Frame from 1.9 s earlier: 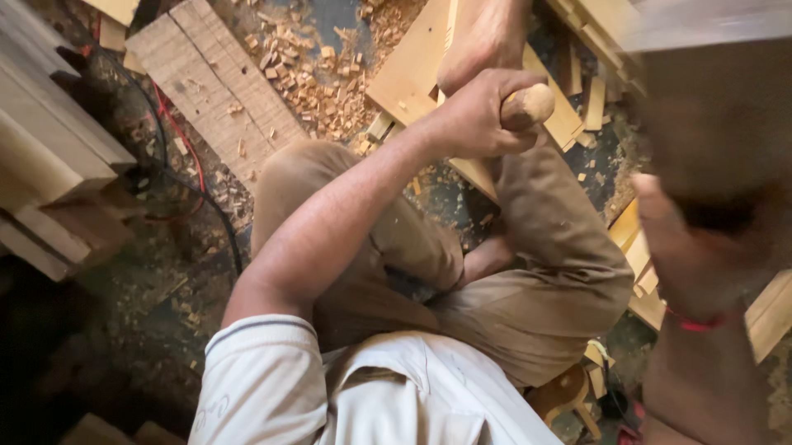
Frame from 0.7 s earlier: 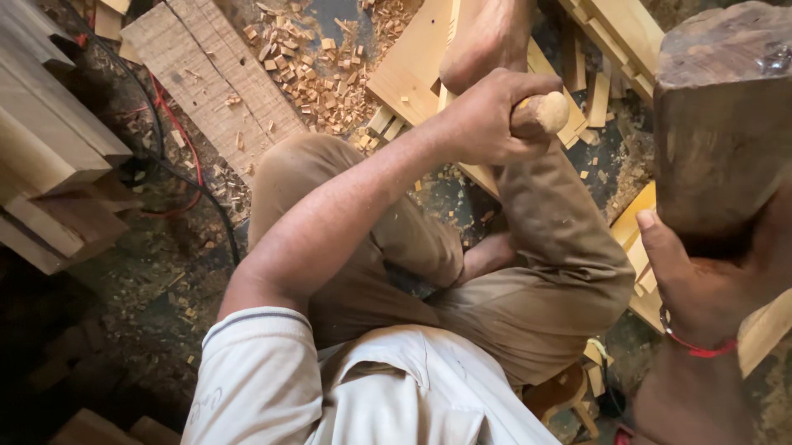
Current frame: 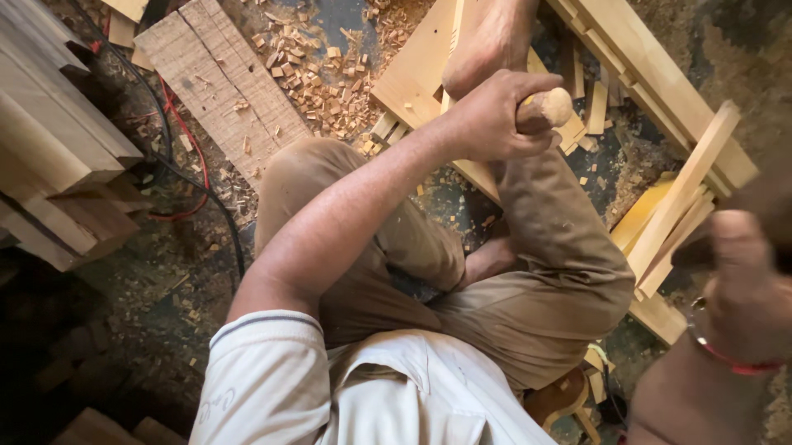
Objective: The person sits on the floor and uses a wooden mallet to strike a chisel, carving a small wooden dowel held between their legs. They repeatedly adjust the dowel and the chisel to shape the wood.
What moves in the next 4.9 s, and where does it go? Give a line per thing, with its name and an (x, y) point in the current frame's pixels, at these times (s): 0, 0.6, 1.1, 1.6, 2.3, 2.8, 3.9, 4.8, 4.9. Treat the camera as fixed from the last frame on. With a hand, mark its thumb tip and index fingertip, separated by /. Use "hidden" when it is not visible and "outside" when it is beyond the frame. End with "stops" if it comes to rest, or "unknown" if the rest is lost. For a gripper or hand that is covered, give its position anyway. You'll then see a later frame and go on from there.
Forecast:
dark wooden mallet: (755, 216) (742, 158) (613, 131) (497, 259) (477, 245) stops
wooden-handled chisel: (540, 112) (536, 112) (527, 124) (504, 100) (513, 64) (549, 69) (539, 64) (523, 97) (523, 134)
left hand: (553, 140)/(566, 80) (539, 139)/(539, 114) (555, 153)/(567, 111) (515, 129)/(530, 89) (518, 109)/(527, 76) (549, 102)/(563, 67) (551, 106)/(565, 39) (524, 128)/(538, 87) (525, 157)/(541, 121)
right hand: (672, 226)/outside (634, 206)/(730, 161) (609, 212)/(682, 165) (505, 282)/(495, 246) (490, 224)/(504, 181) (469, 132)/(481, 82) (484, 105)/(493, 72) (512, 76)/(522, 63) (514, 67)/(524, 56)

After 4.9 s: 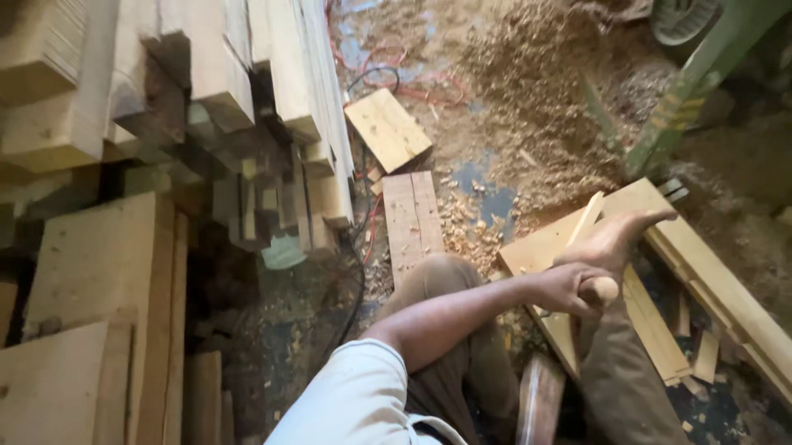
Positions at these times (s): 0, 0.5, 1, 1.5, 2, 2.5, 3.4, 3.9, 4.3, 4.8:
dark wooden mallet: (540, 405) (540, 405) (538, 421) (539, 415) outside outside (741, 326) (772, 347) (717, 337) (554, 435)
wooden-handled chisel: (596, 293) (587, 253) (618, 280) (617, 280) (620, 277) (623, 280) (614, 276) (609, 278) (607, 281) (625, 269)
left hand: (596, 312)/(613, 286) (589, 280)/(605, 257) (624, 302)/(641, 261) (626, 299)/(639, 259) (626, 301)/(641, 260) (626, 303)/(642, 265) (616, 300)/(630, 276) (614, 302)/(624, 279) (612, 305)/(626, 279) (639, 292)/(642, 257)
right hand: (591, 239)/(600, 236) (604, 305)/(610, 308) (544, 381)/(550, 376) (524, 394)/(564, 367) outside/(607, 399) outside/(748, 442) (699, 380)/(739, 357) (690, 377)/(746, 335) (680, 388)/(727, 336) outside/(572, 424)

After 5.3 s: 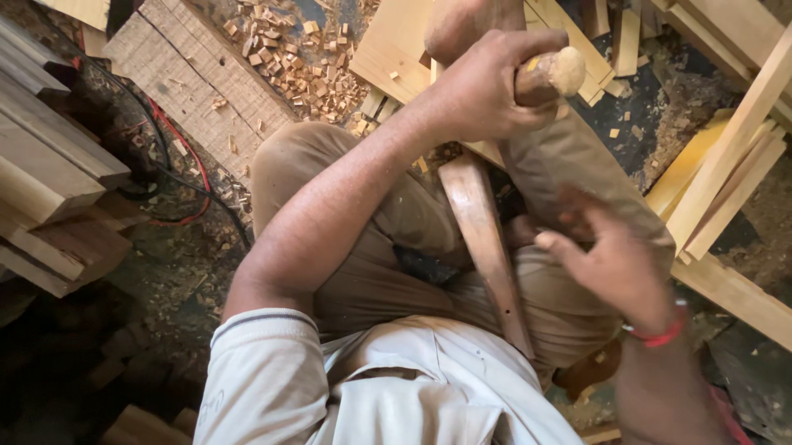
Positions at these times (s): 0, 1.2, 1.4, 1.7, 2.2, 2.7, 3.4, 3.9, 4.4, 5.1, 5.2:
wooden-handled chisel: (544, 77) (525, 90) (495, 63) (449, 22) (570, 132) (604, 238) (568, 196) (564, 192) (539, 193) (576, 232) (570, 224)
left hand: (555, 106)/(569, 33) (531, 121)/(544, 77) (531, 116)/(539, 55) outside/(468, 15) (474, 63)/(432, 41) (453, 45)/(432, 24) (449, 37)/(443, 18) (448, 33)/(419, 24) (452, 30)/(431, 30) (468, 23)/(435, 26) (468, 29)/(435, 26)
right hand: (542, 240)/(563, 190) (515, 100)/(522, 54) (497, 40)/(501, 7) (518, 79)/(503, 55) (539, 186)/(528, 157) (562, 294)/(552, 243) (540, 233)/(532, 199) (533, 242)/(522, 205) (517, 234)/(510, 204) (542, 291)/(526, 242) (538, 281)/(522, 233)

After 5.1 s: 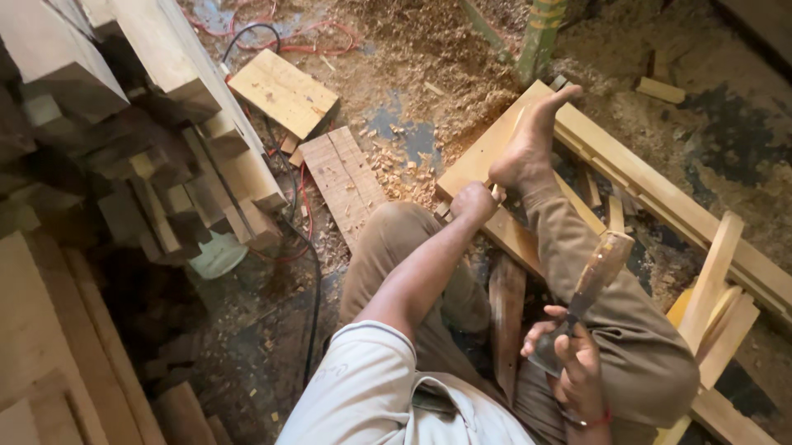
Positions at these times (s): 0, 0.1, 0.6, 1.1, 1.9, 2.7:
wooden-handled chisel: (583, 297) (578, 292) (543, 270) (543, 269) (501, 200) (464, 172)
thin pale wooden dowel strip: (511, 146) (513, 144) (504, 147) (503, 145) (505, 112) (505, 112)
left hand: (503, 195)/(482, 196) (503, 198)/(482, 196) (489, 202)/(464, 199) (491, 201)/(464, 201) (511, 153)/(517, 168) (483, 171)/(474, 167)
right hand: (562, 342)/(547, 312) (558, 335)/(543, 306) (524, 299)/(513, 282) (528, 294)/(514, 284) (519, 254)/(509, 236) (489, 331)/(510, 303)

